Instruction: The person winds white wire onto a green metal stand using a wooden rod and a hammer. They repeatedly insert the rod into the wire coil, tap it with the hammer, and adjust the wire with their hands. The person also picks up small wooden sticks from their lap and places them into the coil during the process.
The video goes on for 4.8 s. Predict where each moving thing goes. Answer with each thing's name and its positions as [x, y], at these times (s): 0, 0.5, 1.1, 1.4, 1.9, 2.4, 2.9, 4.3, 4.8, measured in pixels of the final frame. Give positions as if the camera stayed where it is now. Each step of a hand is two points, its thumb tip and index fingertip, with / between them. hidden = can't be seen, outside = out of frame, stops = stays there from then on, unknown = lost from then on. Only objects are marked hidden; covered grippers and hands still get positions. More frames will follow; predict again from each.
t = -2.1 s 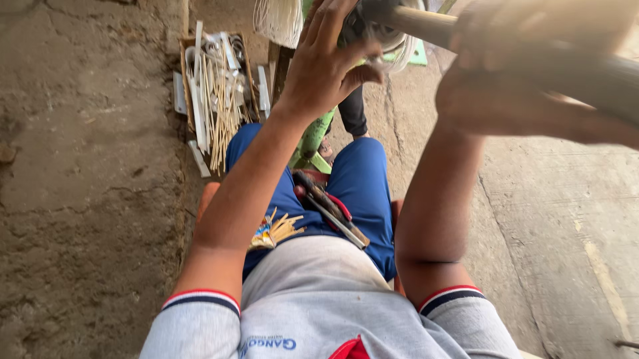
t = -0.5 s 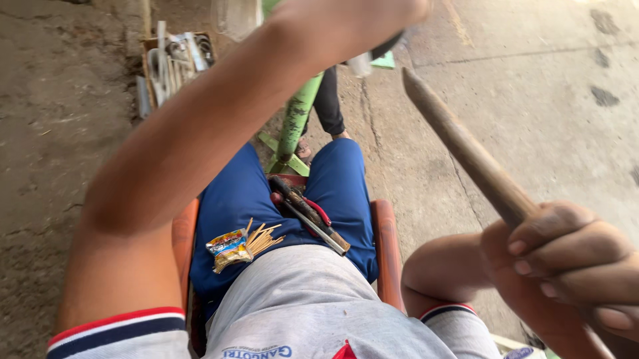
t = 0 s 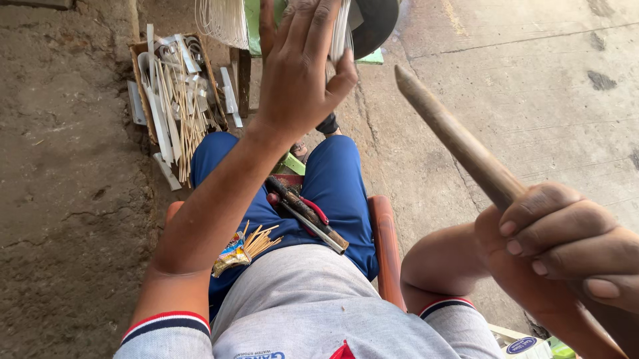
long wooden rod: [499, 186] [497, 139] [531, 74] [529, 35] [522, 151] [511, 117] [497, 114] [584, 19] [550, 161]
cylindrical metal motor stator: [371, 22] [381, 12] outside [362, 0] outside outside outside [383, 2] outside
white wire coil: [341, 32] [349, 27] [348, 31] [347, 31] [348, 23] [348, 21] [350, 26] [360, 23] [356, 29]
left hand: [341, 50]/outside [362, 60]/[353, 53] [366, 60]/[343, 64] [363, 65]/[344, 66] [363, 63]/[345, 63] [368, 63]/[357, 57] [366, 60]/[348, 63] [374, 72]/[364, 60] [368, 69]/[352, 70]
right hand: outside/[582, 283] outside/[583, 237] [578, 169]/[520, 37] [626, 118]/outside [574, 252]/[506, 117] [543, 202]/[480, 80] [532, 190]/[463, 72] [638, 124]/outside [594, 254]/[533, 126]

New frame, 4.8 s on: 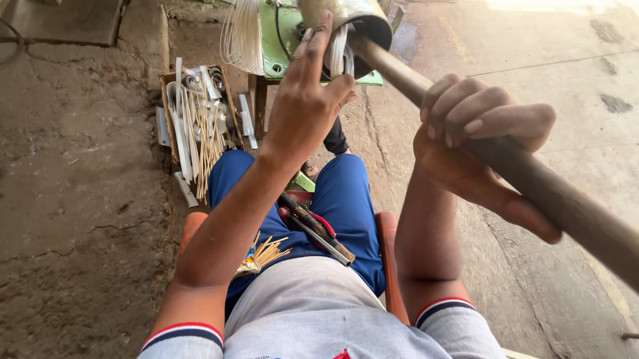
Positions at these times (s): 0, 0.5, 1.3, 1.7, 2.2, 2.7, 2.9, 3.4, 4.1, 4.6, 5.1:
long wooden rod: [504, 158] [481, 59] [480, 114] [485, 35] [474, 81] [486, 63] [491, 57] [521, 169] [516, 206] [509, 194] [494, 133]
cylindrical metal motor stator: [354, 22] [354, 25] [358, 21] [354, 37] [358, 25] [358, 32] [360, 27] [353, 22] [336, 18] [322, 21] [333, 20]
white wire coil: [340, 52] [341, 44] [340, 45] [337, 48] [343, 44] [341, 43] [341, 43] [340, 53] [334, 54] [310, 54] [324, 56]
left hand: [354, 86]/[339, 88] [357, 86]/[347, 74] [356, 88]/[343, 83] [356, 84]/[345, 77] [357, 85]/[349, 73] [352, 81]/[346, 73] [353, 80]/[345, 75] [353, 95]/[354, 76] [360, 103]/[352, 66] [336, 93]/[331, 74] [345, 95]/[344, 74]
right hand: [554, 243]/[483, 127] [515, 114]/[421, 40] [501, 177]/[426, 71] [537, 114]/[455, 29] [495, 143]/[424, 42] unknown

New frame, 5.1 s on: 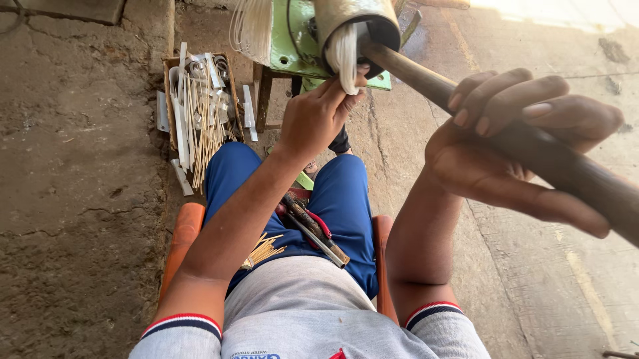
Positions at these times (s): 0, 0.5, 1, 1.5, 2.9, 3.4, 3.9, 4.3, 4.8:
long wooden rod: [519, 145] [494, 38] [511, 70] [507, 150] hidden [509, 13] [501, 73] [516, 139] [515, 143]
cylindrical metal motor stator: [357, 22] [357, 27] [356, 16] [366, 19] [372, 35] [370, 24] [358, 10] [362, 11] [365, 19]
white wire coil: [344, 57] [346, 53] [353, 60] [358, 56] [349, 61] [355, 43] [353, 39] [356, 38] [355, 46]
left hand: [362, 97]/[363, 76] [360, 93]/[360, 74] [361, 96]/[362, 75] [366, 102]/[370, 75] [357, 92]/[340, 91] [355, 74]/[353, 62] [350, 73]/[350, 54] [352, 78]/[353, 56] [358, 79]/[352, 62]
right hand: [588, 242]/[545, 115] [566, 76]/[535, 5] [525, 105]/[479, 18] [514, 201]/[480, 100] unknown

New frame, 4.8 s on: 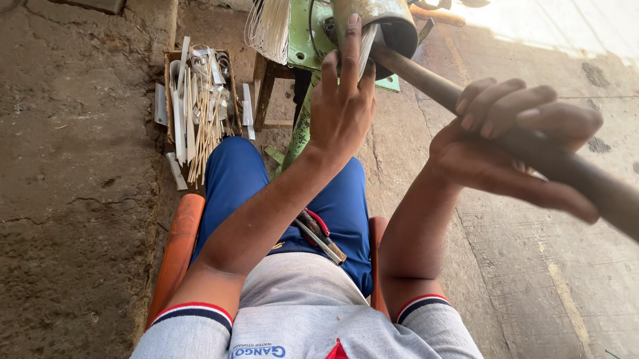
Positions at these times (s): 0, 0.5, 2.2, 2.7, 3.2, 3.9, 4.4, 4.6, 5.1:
long wooden rod: [524, 143] hidden hidden [505, 54] [533, 140] [532, 108] [508, 24] [525, 72] [534, 106]
cylindrical metal motor stator: [379, 22] [373, 25] [383, 36] [377, 26] [385, 19] [387, 20] [380, 26] [381, 15] [385, 26]

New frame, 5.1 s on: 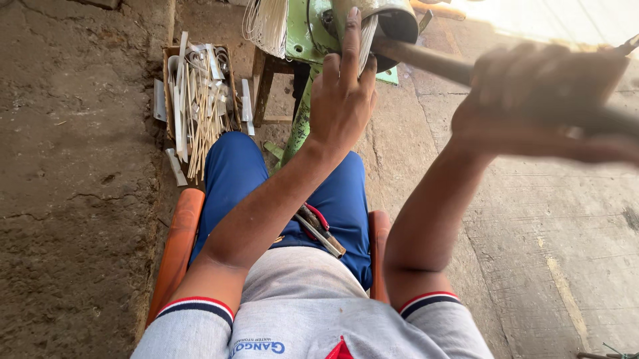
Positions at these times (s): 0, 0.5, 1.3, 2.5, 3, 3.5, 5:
long wooden rod: [529, 98] [522, 90] [510, 76] [520, 153] [310, 171] [163, 203] hidden
cylindrical metal motor stator: [381, 20] [374, 17] [374, 6] [375, 14] [386, 30] [386, 30] [381, 32]
white wire coil: [368, 42] [366, 36] [369, 37] [367, 51] [368, 53] [368, 53] [365, 80]
left hand: [369, 77]/[366, 58] [366, 72]/[364, 55] [371, 71]/[367, 56] [364, 96]/[380, 66] [256, 203]/[248, 185] [116, 240]/[110, 240] [330, 58]/[326, 55]

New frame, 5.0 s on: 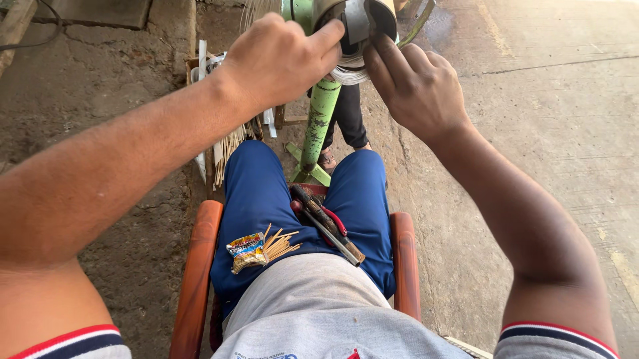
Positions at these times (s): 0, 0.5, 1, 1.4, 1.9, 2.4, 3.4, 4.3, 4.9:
cylindrical metal motor stator: [357, 18] [355, 19] [353, 19] [359, 24] [353, 27] [357, 31] [358, 28] [360, 26] [353, 28]
left hand: [315, 52]/[311, 49] [328, 58]/[315, 49] [318, 55]/[312, 51] [335, 72]/[319, 47] [341, 75]/[323, 55] [336, 68]/[325, 55] [348, 79]/[331, 59] [334, 60]/[326, 52] [333, 56]/[322, 54]
right hand: [379, 73]/[371, 45] [350, 91]/[369, 67] [349, 86]/[371, 67] [362, 83]/[375, 63] [379, 70]/[371, 56] [374, 73]/[373, 61] [373, 71]/[381, 60] [368, 74]/[373, 47] [361, 63]/[383, 58]

